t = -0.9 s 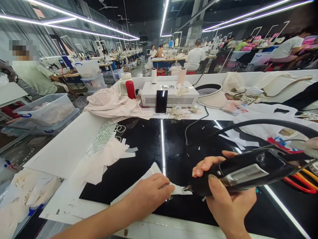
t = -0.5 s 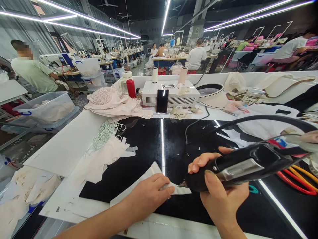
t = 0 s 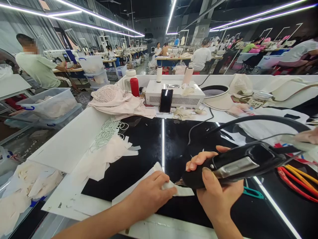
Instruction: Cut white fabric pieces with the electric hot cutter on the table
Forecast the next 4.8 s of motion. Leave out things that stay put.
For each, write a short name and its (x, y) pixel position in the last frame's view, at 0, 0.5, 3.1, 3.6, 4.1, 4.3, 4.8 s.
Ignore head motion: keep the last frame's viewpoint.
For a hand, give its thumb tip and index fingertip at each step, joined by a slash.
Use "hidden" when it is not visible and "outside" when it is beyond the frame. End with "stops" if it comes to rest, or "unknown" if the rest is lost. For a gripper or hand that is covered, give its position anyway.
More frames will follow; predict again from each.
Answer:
black electric hot cutter: (236, 166) (226, 161) (262, 159) (262, 159) (262, 159) (262, 159) hidden
white fabric piece: (149, 177) (148, 177) (157, 136) (160, 139) stops
right hand: (199, 163)/(215, 149) (191, 159)/(207, 147) (164, 132)/(166, 126) (157, 145)/(155, 144) (155, 159)/(153, 159) (158, 161)/(153, 162) (155, 168)/(150, 170)

